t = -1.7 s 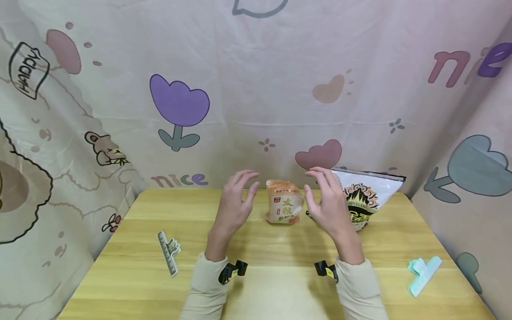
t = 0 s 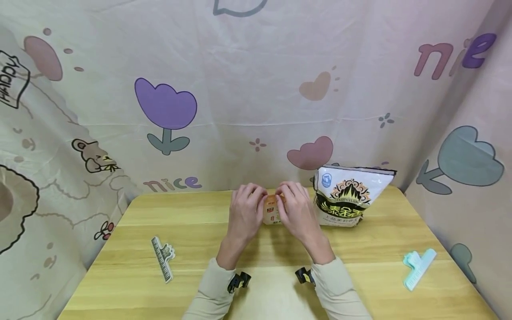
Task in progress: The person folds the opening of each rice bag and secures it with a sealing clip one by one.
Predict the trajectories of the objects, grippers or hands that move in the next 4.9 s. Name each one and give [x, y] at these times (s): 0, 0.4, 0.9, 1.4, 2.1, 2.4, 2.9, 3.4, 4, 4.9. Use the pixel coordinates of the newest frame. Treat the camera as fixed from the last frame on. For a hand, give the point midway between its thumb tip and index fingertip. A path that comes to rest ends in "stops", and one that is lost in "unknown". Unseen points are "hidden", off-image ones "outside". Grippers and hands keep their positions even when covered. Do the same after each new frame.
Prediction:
small orange rice bag: [271, 209] [270, 214] [260, 227] [257, 229] [259, 230] [262, 230] stops
left hand: [262, 197] [260, 201] [247, 211] [243, 211] [250, 212] [255, 212] stops
right hand: [272, 197] [272, 201] [260, 211] [257, 212] [259, 214] [263, 215] [275, 222] [279, 227] [259, 217] [273, 224]

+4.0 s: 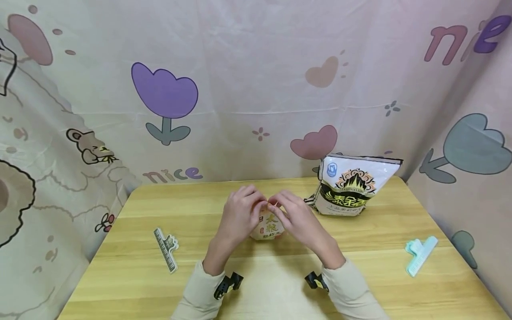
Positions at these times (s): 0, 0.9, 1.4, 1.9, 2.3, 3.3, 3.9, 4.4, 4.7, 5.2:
right hand: [264, 207] [278, 214] [277, 211] [267, 211] [275, 214] [285, 221] [286, 221] [289, 221] [296, 222] [306, 218]

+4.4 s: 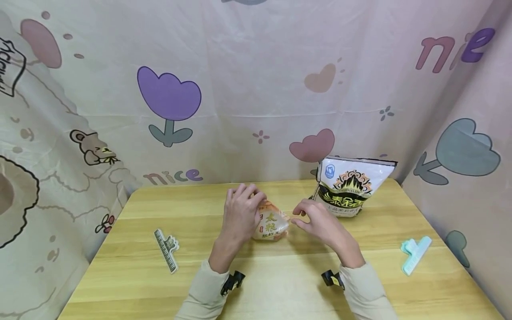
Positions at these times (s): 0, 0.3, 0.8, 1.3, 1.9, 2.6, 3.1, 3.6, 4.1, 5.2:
teal sealing clip: [416, 253] [416, 253] [416, 253] [416, 253] [416, 253] [416, 253] [416, 253] [416, 253] [416, 253] [405, 263]
right hand: [289, 221] [296, 222] [305, 218] [313, 223] [328, 226] [344, 232] [358, 236] [373, 240] [387, 242] [402, 251]

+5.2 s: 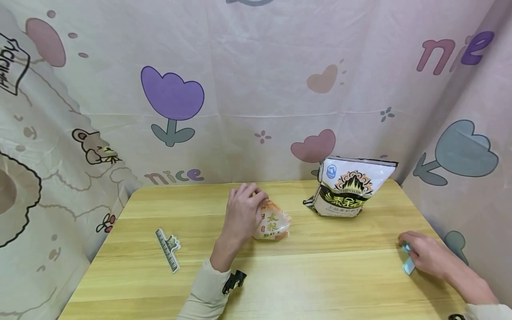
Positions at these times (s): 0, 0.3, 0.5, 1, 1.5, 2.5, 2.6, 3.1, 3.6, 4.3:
teal sealing clip: [410, 260] [409, 260] [405, 256] [390, 252] [379, 251] [354, 247] [353, 245] [345, 238] [341, 227] [344, 223]
right hand: [403, 251] [405, 251] [403, 249] [390, 243] [378, 243] [354, 240] [352, 239] [342, 234] [336, 228] [331, 221]

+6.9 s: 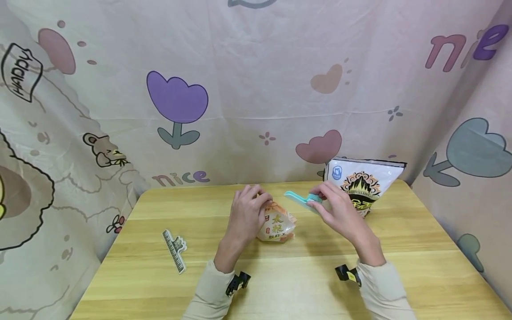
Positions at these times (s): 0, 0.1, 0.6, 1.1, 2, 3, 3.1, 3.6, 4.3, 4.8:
teal sealing clip: [303, 201] [303, 201] [301, 204] [294, 207] [288, 207] [284, 208] [284, 208] [280, 206] [273, 202] [265, 193]
left hand: [267, 203] [267, 203] [267, 203] [266, 203] [259, 200] [255, 199] [255, 199] [254, 200] [253, 201] [250, 196]
right hand: [307, 202] [305, 201] [302, 203] [293, 205] [286, 206] [282, 205] [282, 205] [279, 204] [263, 201] [257, 197]

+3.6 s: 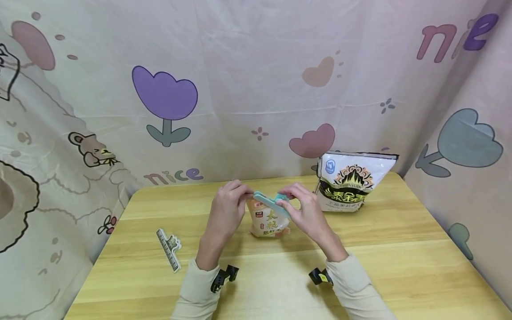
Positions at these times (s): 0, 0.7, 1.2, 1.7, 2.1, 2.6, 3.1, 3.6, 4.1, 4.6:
small orange rice bag: [268, 218] [262, 219] [263, 214] [251, 198] [225, 191] [200, 193] [197, 196] [201, 199] stops
teal sealing clip: [272, 203] [264, 199] [256, 190] [241, 175] [213, 169] [187, 172] [184, 173] [204, 182] stops
left hand: [247, 196] [247, 197] [243, 192] [228, 178] [199, 173] [170, 174] [169, 176] [193, 179] [231, 186] [269, 193]
right hand: [273, 200] [256, 197] [250, 193] [236, 179] [208, 173] [180, 174] [181, 175] [215, 177] [262, 184] [302, 190]

